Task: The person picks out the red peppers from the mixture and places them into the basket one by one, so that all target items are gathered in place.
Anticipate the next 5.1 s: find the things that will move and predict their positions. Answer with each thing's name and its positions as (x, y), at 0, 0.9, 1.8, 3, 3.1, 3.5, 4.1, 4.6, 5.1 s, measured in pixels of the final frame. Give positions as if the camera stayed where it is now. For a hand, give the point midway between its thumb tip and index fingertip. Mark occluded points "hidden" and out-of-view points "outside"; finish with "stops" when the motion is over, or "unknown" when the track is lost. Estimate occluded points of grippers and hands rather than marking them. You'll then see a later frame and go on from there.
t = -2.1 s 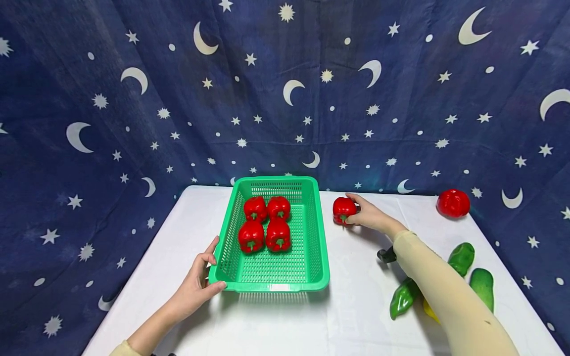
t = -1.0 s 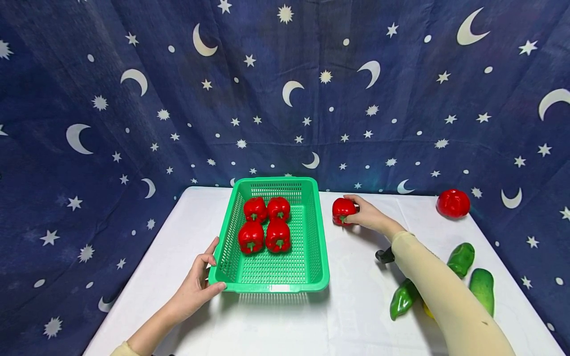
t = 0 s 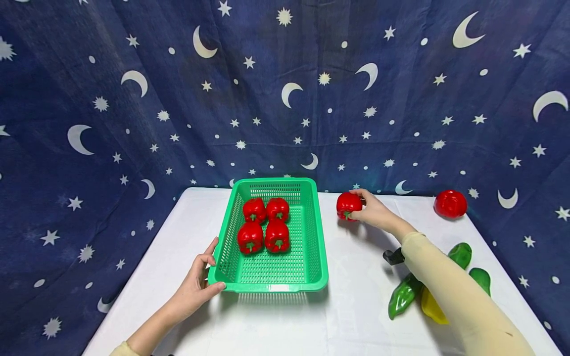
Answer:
red bell pepper: (349, 206) (316, 201) (266, 234) (252, 262) (252, 262) (250, 265) stops
right hand: (353, 203) (317, 201) (265, 233) (257, 264) (257, 265) (257, 269) (255, 266) (259, 259) (268, 246)

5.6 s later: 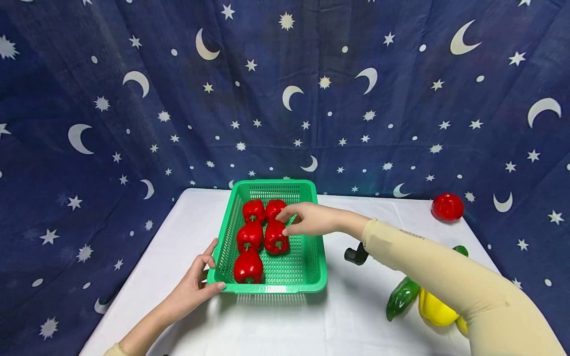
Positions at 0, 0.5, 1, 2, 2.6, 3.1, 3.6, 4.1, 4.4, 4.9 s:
right hand: (282, 229) (302, 215) (307, 217) (334, 205) (371, 193) (406, 195) (440, 197) (456, 202) stops

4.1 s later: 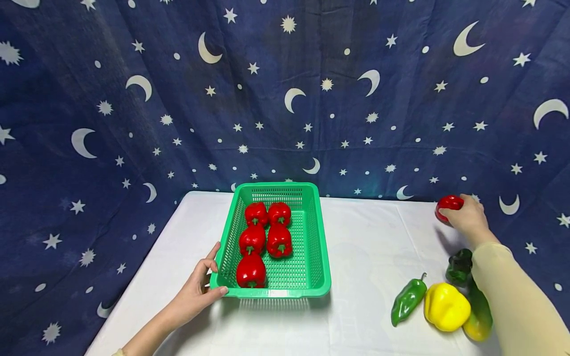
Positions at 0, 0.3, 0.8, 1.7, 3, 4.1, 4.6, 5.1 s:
red bell pepper: (450, 208) (449, 208) (449, 208) (445, 209) (423, 211) (413, 212) (412, 211) (409, 217)
right hand: (461, 204) (461, 204) (461, 204) (457, 209) (435, 208) (429, 209) (420, 209) (420, 212)

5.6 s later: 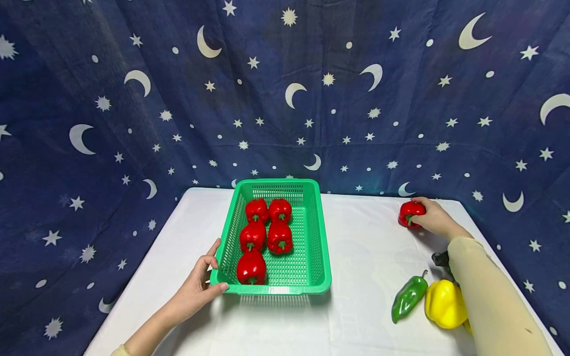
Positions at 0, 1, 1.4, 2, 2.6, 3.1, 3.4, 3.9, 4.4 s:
red bell pepper: (411, 215) (411, 215) (411, 215) (412, 214) (402, 202) (379, 198) (367, 198) (342, 203) (321, 215)
right hand: (418, 210) (417, 210) (416, 210) (418, 209) (406, 197) (384, 194) (370, 195) (346, 201) (323, 212)

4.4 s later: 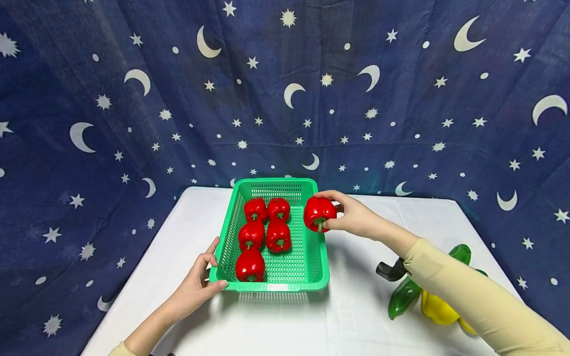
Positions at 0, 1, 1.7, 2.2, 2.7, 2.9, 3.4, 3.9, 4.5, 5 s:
red bell pepper: (320, 214) (288, 241) (284, 260) (282, 265) stops
right hand: (321, 211) (290, 241) (285, 261) (286, 266) (285, 269) (285, 269) (285, 267) (287, 267) (286, 268) (288, 262)

